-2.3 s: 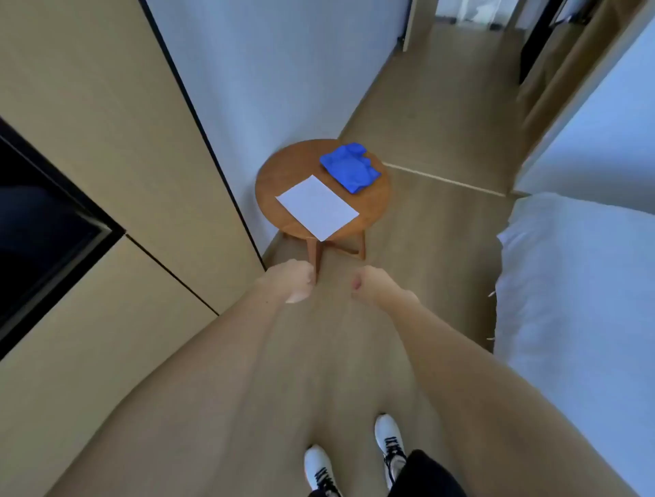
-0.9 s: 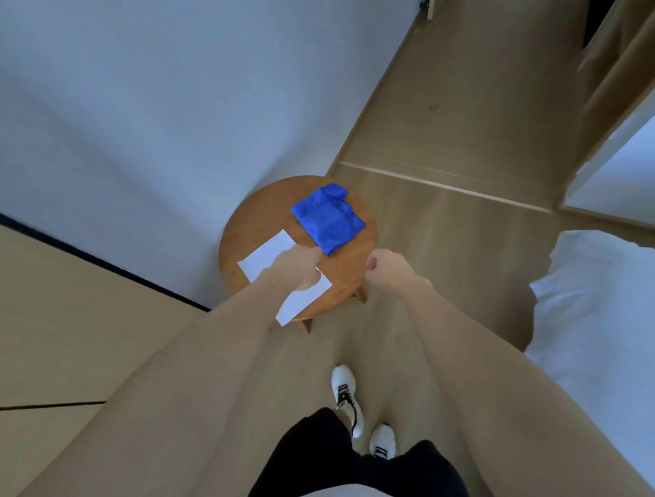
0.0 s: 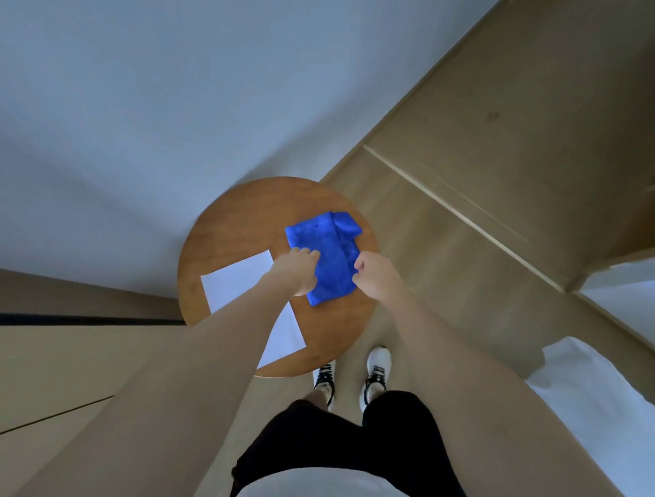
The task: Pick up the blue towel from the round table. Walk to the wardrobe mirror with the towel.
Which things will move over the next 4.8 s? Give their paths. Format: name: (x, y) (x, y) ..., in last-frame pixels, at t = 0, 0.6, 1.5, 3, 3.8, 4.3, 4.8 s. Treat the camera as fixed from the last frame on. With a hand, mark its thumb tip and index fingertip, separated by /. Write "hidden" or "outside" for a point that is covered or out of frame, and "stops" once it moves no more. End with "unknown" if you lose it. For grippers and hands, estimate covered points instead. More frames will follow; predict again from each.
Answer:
blue towel: (327, 256) (328, 254) (338, 253) (539, 215) (587, 135) (605, 68) (623, 36)
left hand: (306, 271)/(309, 266) (324, 256)/(324, 248) (329, 234)/(327, 224) (553, 188)/(557, 194) (600, 100)/(609, 100) (630, 24)/(631, 28) outside
right hand: (363, 276)/(360, 271) (362, 243)/(360, 242) (368, 230)/(365, 227) (625, 237)/(638, 237) outside outside outside

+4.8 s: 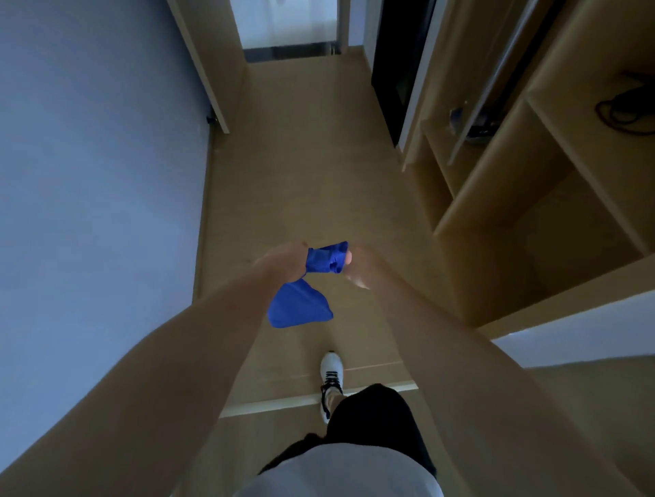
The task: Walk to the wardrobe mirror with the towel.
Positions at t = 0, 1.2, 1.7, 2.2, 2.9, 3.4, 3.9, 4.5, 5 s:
blue towel: (310, 284) (304, 117) (317, 75) (343, 36) (385, 18) (410, 18) (411, 23) outside outside
right hand: (346, 271)/(341, 272) (329, 109)/(330, 101) (341, 68)/(342, 62) (364, 40)/(365, 41) (409, 21)/(410, 25) (423, 24)/(424, 31) (423, 31)/(425, 39) outside outside

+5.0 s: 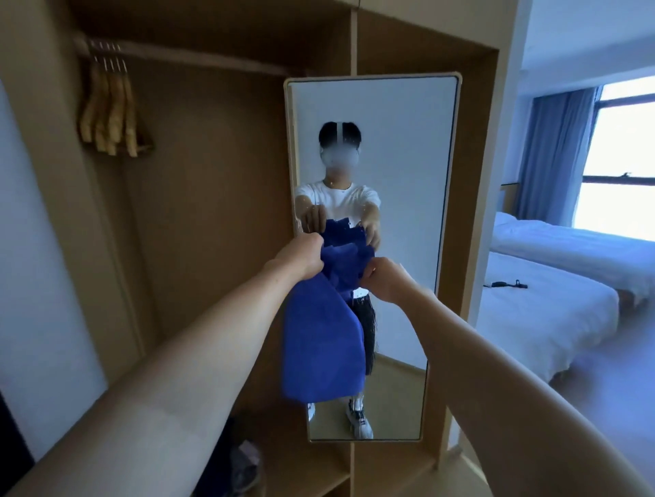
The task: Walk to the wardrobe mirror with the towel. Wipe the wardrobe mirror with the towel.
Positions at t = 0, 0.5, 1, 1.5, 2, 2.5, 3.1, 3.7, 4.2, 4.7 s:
blue towel: (323, 323) (310, 316) (346, 333) (333, 326) (342, 304) (315, 275) (335, 240) (356, 163) (357, 138) (350, 138)
left hand: (313, 259)/(316, 262) (304, 255)/(304, 254) (305, 245)/(302, 251) (289, 249)/(291, 254) (280, 246)/(282, 251) (266, 239)/(267, 242) (271, 221)/(272, 221) (271, 172)/(277, 166) (280, 154)/(292, 150) (290, 167)/(300, 166)
right hand: (367, 280)/(369, 284) (315, 294)/(333, 295) (330, 285)/(337, 287) (340, 273)/(327, 264) (345, 268)/(336, 255) (327, 228)/(341, 236) (351, 195)/(363, 207) (333, 133)/(348, 126) (321, 126)/(326, 107) (306, 147)/(310, 124)

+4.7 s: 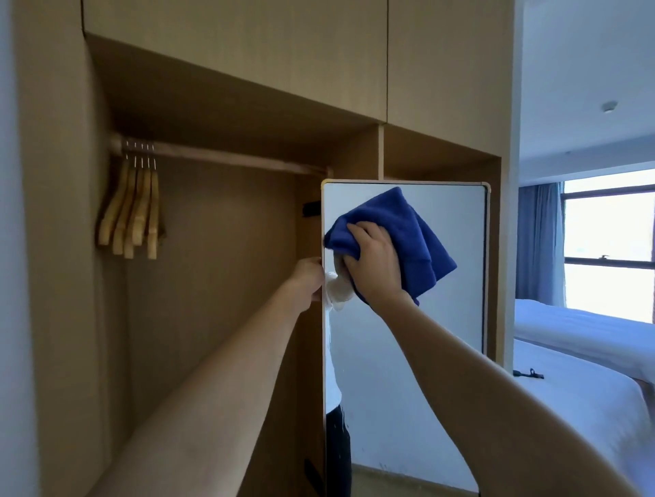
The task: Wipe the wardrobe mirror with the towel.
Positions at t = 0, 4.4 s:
full-length framed mirror: (405, 359) (393, 350)
left hand: (321, 268)/(331, 267) (308, 282)/(318, 277)
right hand: (345, 251)/(350, 228) (375, 229)/(369, 219)

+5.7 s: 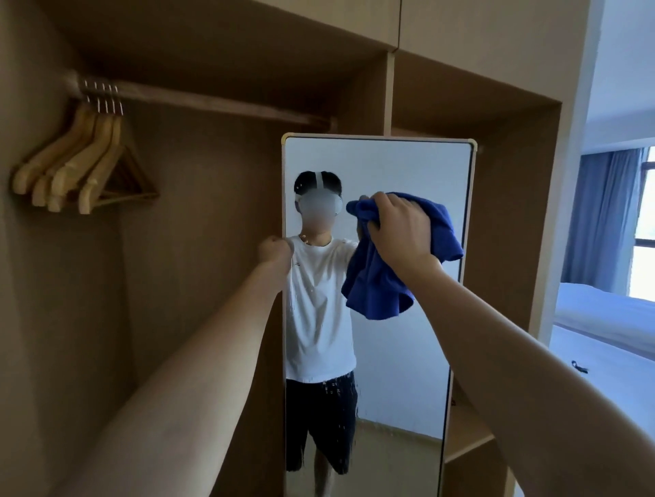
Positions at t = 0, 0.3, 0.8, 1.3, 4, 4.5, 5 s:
blue towel: (401, 251) (394, 230) (390, 246) (395, 244) (433, 212) (438, 242) (432, 244)
right hand: (378, 214)/(379, 212) (387, 194)/(385, 189) (393, 211)/(388, 202) (380, 219)/(381, 206) (438, 174)/(432, 160) (428, 207)/(426, 195) (411, 216)/(410, 206)

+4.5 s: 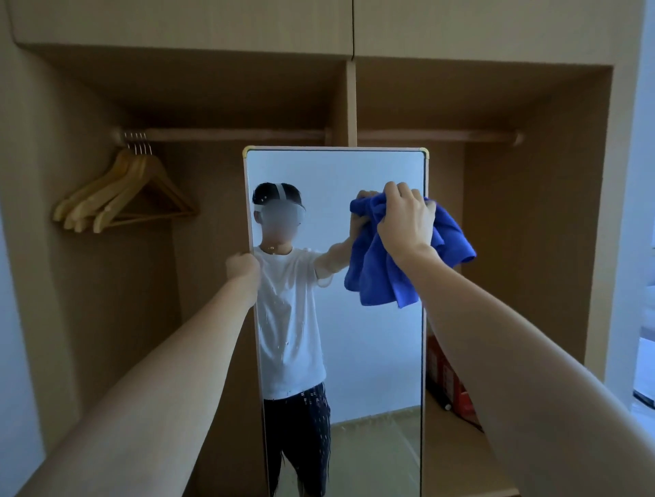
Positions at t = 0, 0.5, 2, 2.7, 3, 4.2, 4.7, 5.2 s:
blue towel: (407, 249) (403, 251) (351, 284) (333, 285) (310, 231) (329, 262) (305, 224) (314, 274)
right hand: (394, 212)/(391, 200) (378, 222)/(379, 212) (310, 262)/(311, 250) (298, 262)/(293, 254) (294, 190)/(291, 177) (291, 250)/(280, 239) (286, 180)/(279, 164) (288, 240)/(280, 225)

